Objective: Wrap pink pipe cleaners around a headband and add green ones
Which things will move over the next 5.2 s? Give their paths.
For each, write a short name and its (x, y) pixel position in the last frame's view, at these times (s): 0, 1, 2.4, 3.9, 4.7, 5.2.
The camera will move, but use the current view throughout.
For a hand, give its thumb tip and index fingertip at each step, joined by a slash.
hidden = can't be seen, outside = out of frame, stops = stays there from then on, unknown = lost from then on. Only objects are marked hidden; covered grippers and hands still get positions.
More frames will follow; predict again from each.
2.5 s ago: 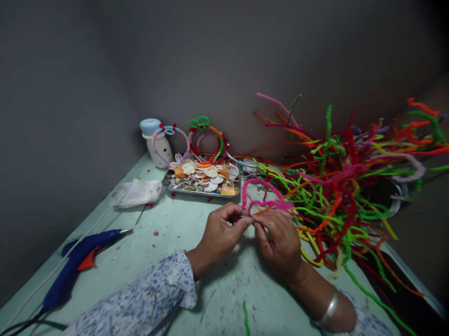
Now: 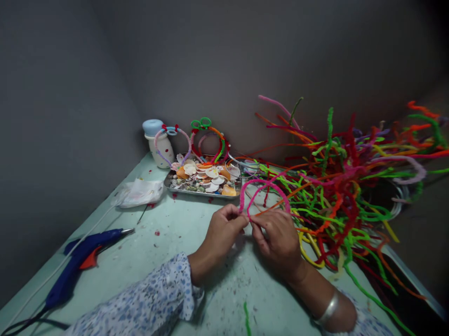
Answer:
pink pipe cleaner: (264, 188) (256, 191) (257, 199) (255, 220) (255, 221) (249, 224)
left hand: (249, 219)/(245, 221) (247, 218)/(256, 212) (249, 219)/(251, 214) (254, 217)/(250, 219) (258, 216)/(248, 223) (254, 217)/(253, 222)
right hand: (256, 225)/(250, 220) (259, 222)/(255, 218) (260, 222)/(257, 219) stops

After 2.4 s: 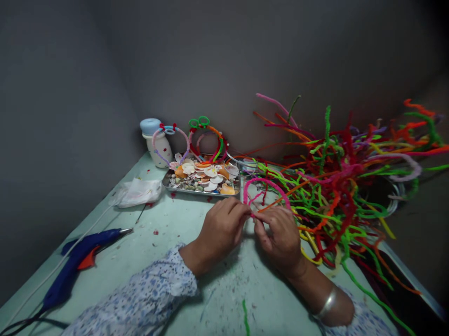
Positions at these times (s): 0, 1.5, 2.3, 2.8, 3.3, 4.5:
pink pipe cleaner: (255, 198) (253, 218) (253, 219) (247, 223) (240, 235) (243, 257)
left hand: (247, 217)/(250, 213) (252, 216)/(248, 218) (256, 214)/(246, 222) (252, 215)/(251, 220) (250, 217)/(254, 212) (250, 217)/(251, 219)

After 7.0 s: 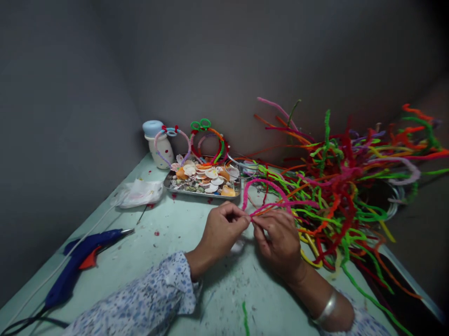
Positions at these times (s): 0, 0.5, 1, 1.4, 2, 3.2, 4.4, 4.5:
pink pipe cleaner: (279, 203) (267, 196) (268, 193) (267, 193) (266, 192) (255, 193) (253, 218) (254, 219)
left hand: (247, 218)/(247, 222) (246, 217)/(242, 223) (249, 215)/(248, 219) (246, 211)/(250, 215) (249, 215)/(253, 211) (245, 216)/(249, 214) (253, 218)/(253, 211) (254, 218)/(254, 214)

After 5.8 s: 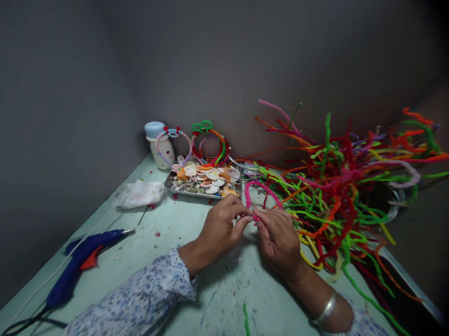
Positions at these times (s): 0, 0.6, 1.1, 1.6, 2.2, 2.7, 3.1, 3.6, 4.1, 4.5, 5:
pink-wrapped headband: (265, 187) (270, 179) (272, 176) (272, 176) (269, 183) (266, 187) (266, 185) (266, 185) (267, 183) (267, 184) (269, 180)
pink pipe cleaner: (255, 217) (255, 221) (254, 223) (245, 244) (248, 244) (245, 249) (254, 258) (266, 231) (265, 219) (246, 197) (260, 204)
left hand: (252, 217)/(255, 217) (253, 216)/(249, 221) (257, 215)/(249, 224) (255, 214)/(246, 225) (248, 221)/(250, 223) (251, 218)/(251, 214) (251, 219)/(252, 217) (251, 219)/(250, 221) (251, 218)/(250, 220) (251, 217)/(247, 221) (254, 217)/(251, 217)

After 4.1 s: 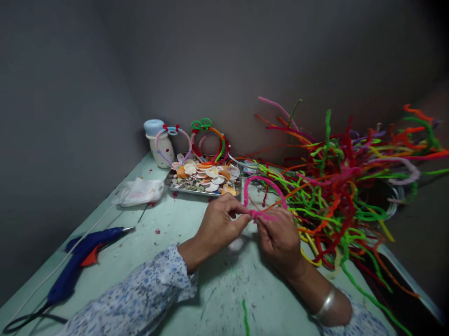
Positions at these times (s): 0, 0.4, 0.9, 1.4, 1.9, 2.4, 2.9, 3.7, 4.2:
pink pipe cleaner: (264, 216) (246, 194) (259, 201) (248, 189) (245, 189) (249, 188) (253, 189) (250, 197) (253, 215)

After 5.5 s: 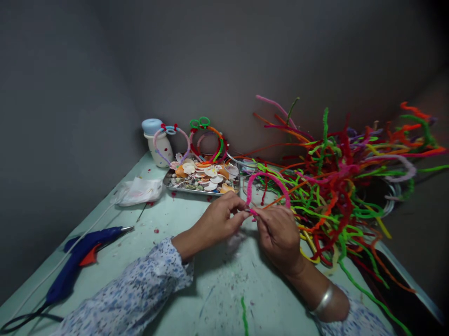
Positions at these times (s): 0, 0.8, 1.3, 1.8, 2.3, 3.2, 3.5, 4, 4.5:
pink pipe cleaner: (253, 214) (246, 243) (262, 233) (260, 208) (246, 191) (244, 188) (245, 189) (245, 190) (248, 193)
left hand: (248, 213)/(247, 216) (248, 214)/(250, 210) (249, 214)/(249, 213) (247, 213)/(247, 215) (250, 212)/(244, 216) (246, 210)/(240, 216) (245, 212)/(240, 215) (247, 212)/(244, 208) (247, 213)/(252, 207)

